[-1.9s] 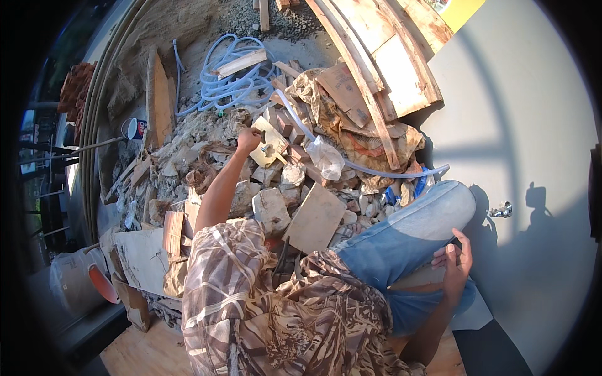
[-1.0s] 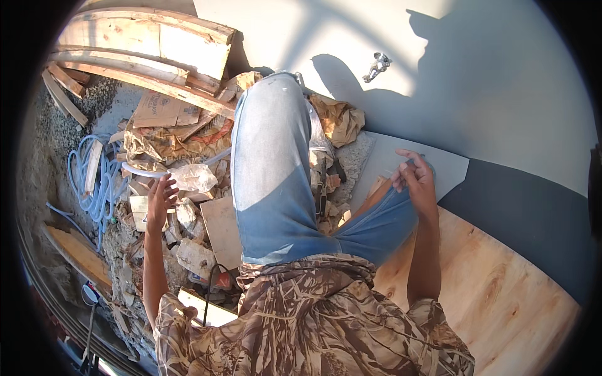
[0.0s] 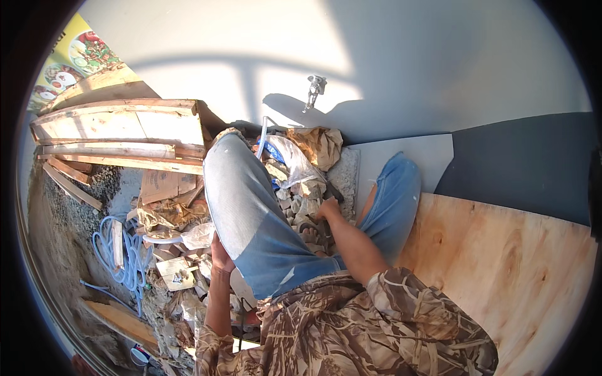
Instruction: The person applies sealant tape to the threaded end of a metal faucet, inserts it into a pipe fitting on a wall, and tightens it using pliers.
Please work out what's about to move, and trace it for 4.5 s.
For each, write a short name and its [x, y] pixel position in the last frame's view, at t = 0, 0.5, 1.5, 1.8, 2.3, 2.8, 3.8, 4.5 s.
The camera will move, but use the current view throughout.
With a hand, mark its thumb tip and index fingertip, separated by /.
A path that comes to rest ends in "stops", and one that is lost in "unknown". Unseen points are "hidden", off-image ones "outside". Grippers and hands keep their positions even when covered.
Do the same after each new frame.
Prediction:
metal pliers with dark handles: [320, 211] [320, 161] [318, 123] [317, 122] [312, 116] stops
left hand: [215, 229]/[234, 222] [285, 163]/[278, 147] [297, 123]/[296, 126] [298, 124]/[297, 125] [289, 118]/[288, 116] [287, 121]/[287, 120] [290, 115]/[280, 111] [292, 118]/[278, 115]
right hand: [317, 214]/[329, 203] [328, 173]/[318, 171] [323, 127]/[316, 129] [325, 126]/[317, 129] [317, 121]/[306, 120] [318, 124]/[307, 126] [325, 128]/[293, 109] [325, 127]/[295, 105]

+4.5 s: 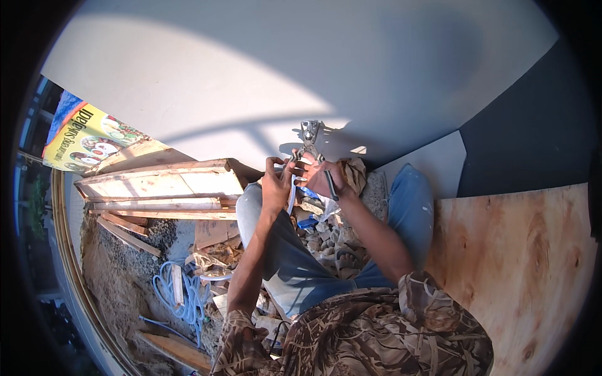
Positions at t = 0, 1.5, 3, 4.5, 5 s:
left hand: [294, 163]/[284, 163] [292, 173]/[283, 167] [284, 174]/[281, 167] [261, 193]/[257, 186] unknown
right hand: [320, 164]/[294, 151] [319, 169]/[305, 163] [310, 166]/[312, 168] [352, 234]/[355, 229] [331, 161]/[319, 158]

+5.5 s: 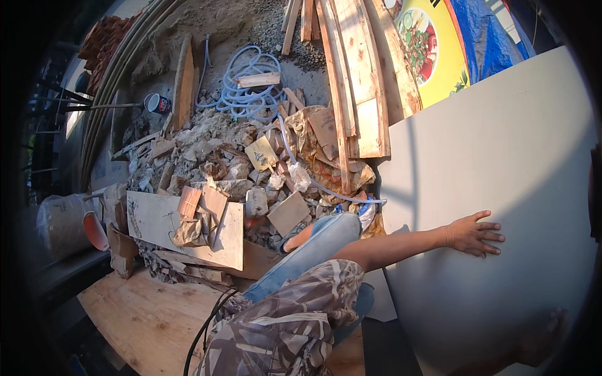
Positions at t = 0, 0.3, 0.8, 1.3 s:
left hand: [482, 254]/[494, 253] [364, 210]/[364, 202] [253, 243]/[255, 249] [267, 210]/[273, 217]
right hand: [561, 307]/[570, 298] [563, 261]/[565, 255] [560, 246]/[561, 240] [558, 260]/[560, 261]

